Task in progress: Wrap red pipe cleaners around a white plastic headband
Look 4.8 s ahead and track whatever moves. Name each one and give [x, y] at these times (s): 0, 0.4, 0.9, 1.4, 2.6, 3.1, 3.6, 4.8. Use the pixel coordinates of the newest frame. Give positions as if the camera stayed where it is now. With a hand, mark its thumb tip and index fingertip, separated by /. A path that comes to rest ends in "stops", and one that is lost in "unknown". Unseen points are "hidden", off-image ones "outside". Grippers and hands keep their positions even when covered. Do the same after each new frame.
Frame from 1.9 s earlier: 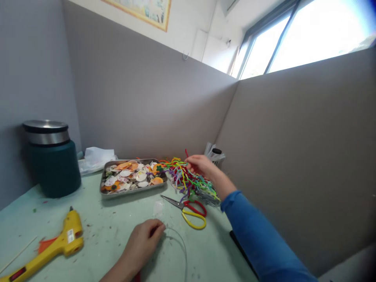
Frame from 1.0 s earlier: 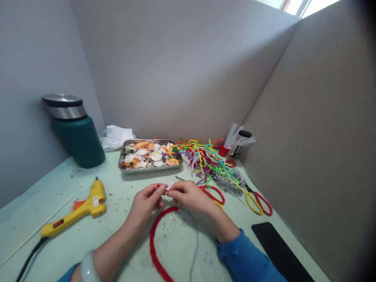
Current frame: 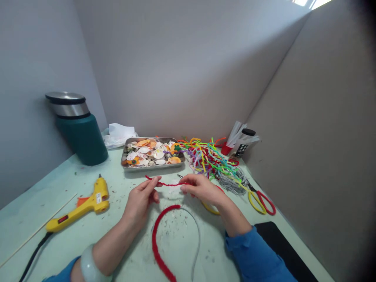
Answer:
red pipe cleaner: [170, 185] [172, 178] [174, 182] [173, 181] [175, 182] [175, 182] [169, 181] [163, 177]
scissors with red and yellow handles: [207, 201] [207, 201] [207, 201] [207, 201] [207, 201] [207, 201] [207, 201] [202, 194]
left hand: [159, 179]/[162, 179] [160, 179]/[163, 178] [165, 183]/[167, 182] [165, 183]/[167, 183] [172, 188]/[172, 192] [172, 189]/[171, 193] [170, 188]/[169, 191] [163, 183]/[163, 183]
right hand: [180, 188]/[179, 188] [186, 173]/[185, 175] [192, 169]/[192, 170] [171, 185]/[170, 183] [174, 184]/[174, 188] [173, 185]/[174, 188] [183, 185]/[184, 188] [198, 200]/[196, 180]

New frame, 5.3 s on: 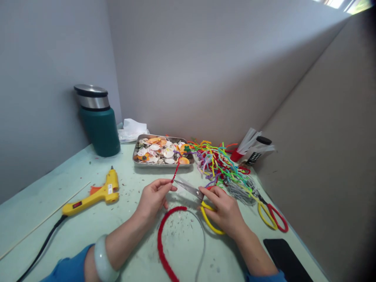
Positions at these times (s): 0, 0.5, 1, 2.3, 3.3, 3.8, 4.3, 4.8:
scissors with red and yellow handles: [205, 201] [203, 199] [203, 199] [201, 203] [200, 204] stops
right hand: [203, 205]/[199, 189] [204, 203]/[199, 188] [202, 203]/[198, 188] [201, 205]/[196, 192] [196, 209]/[195, 193] [196, 208]/[195, 193] [195, 211]/[193, 197] [194, 211]/[194, 194]

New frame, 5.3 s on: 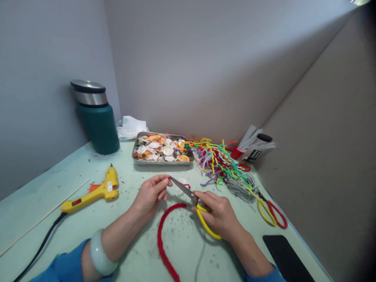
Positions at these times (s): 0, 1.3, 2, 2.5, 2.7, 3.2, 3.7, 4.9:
red pipe cleaner: [170, 178] [166, 179] [173, 187] [170, 188] [169, 188] [169, 188] [169, 189] [175, 177]
scissors with red and yellow handles: [199, 204] [197, 205] [198, 202] [199, 201] [198, 201] [196, 204] [202, 198] [211, 194]
right hand: [194, 209]/[193, 195] [192, 210]/[191, 195] [193, 207]/[194, 190] [193, 207]/[194, 190] [193, 207]/[194, 190] [191, 208]/[192, 192] [197, 200]/[199, 187] [193, 188]/[188, 188]

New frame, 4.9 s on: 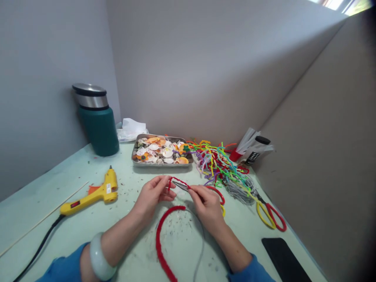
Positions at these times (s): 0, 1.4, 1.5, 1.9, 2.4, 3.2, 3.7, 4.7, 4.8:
red pipe cleaner: [174, 179] [181, 169] [181, 170] [204, 190] [218, 185] [201, 193] [201, 189] [195, 189] [195, 189]
scissors with red and yellow handles: [209, 197] [206, 191] [212, 191] [221, 201] stops
left hand: [171, 177]/[172, 181] [174, 183]/[174, 181] [175, 183]/[175, 182] [187, 200]/[189, 201] [157, 172]/[162, 175] [183, 197]/[183, 204] [186, 198]/[185, 207] [183, 193]/[186, 191] [183, 190]/[183, 193]
right hand: [191, 191]/[187, 190] [208, 194]/[208, 190] [214, 192]/[214, 192] [194, 187]/[186, 191] [215, 181]/[207, 185] [190, 192]/[185, 195] [193, 188]/[188, 195] [215, 178]/[208, 184] [215, 178]/[208, 185]

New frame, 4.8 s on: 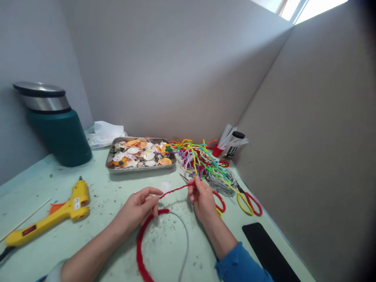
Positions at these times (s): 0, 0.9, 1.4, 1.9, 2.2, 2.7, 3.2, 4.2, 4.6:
red pipe cleaner: [177, 190] [161, 245] [185, 241] [184, 246] [188, 241] [187, 242] [187, 241] [187, 235] [166, 205]
left hand: [163, 193]/[165, 196] [166, 202]/[165, 208] [164, 199]/[164, 202] [160, 201]/[160, 208] [163, 201]/[160, 206] [160, 202]/[163, 203] [160, 204]/[162, 208] [159, 200]/[161, 204] [165, 204]/[161, 210]
right hand: [196, 176]/[190, 184] [161, 208]/[163, 224] [165, 202]/[164, 213] [165, 204]/[164, 209] [165, 202]/[166, 209] [166, 202]/[167, 209] [166, 202]/[167, 209] [166, 200]/[170, 205] [170, 207]/[168, 210]

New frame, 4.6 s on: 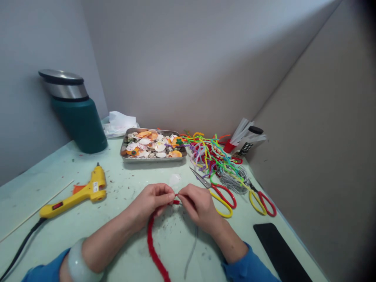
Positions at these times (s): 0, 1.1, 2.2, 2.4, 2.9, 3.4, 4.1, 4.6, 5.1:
red pipe cleaner: [177, 196] [191, 177] [198, 179] [196, 180] [191, 183] [194, 188] [195, 230] stops
left hand: [177, 195]/[172, 200] [174, 195]/[174, 201] [180, 195]/[178, 199] [179, 196]/[179, 200] [177, 195]/[180, 193] [181, 204]/[189, 195] [179, 193]/[182, 191] [178, 193]/[176, 196] [176, 193]/[174, 198]
right hand: [182, 198]/[179, 201] [179, 189]/[182, 200] [183, 183]/[179, 188] [189, 179]/[183, 184] [201, 173]/[196, 176] [205, 172]/[201, 174] [180, 191]/[180, 201] [175, 197]/[175, 207] [177, 197]/[175, 205]

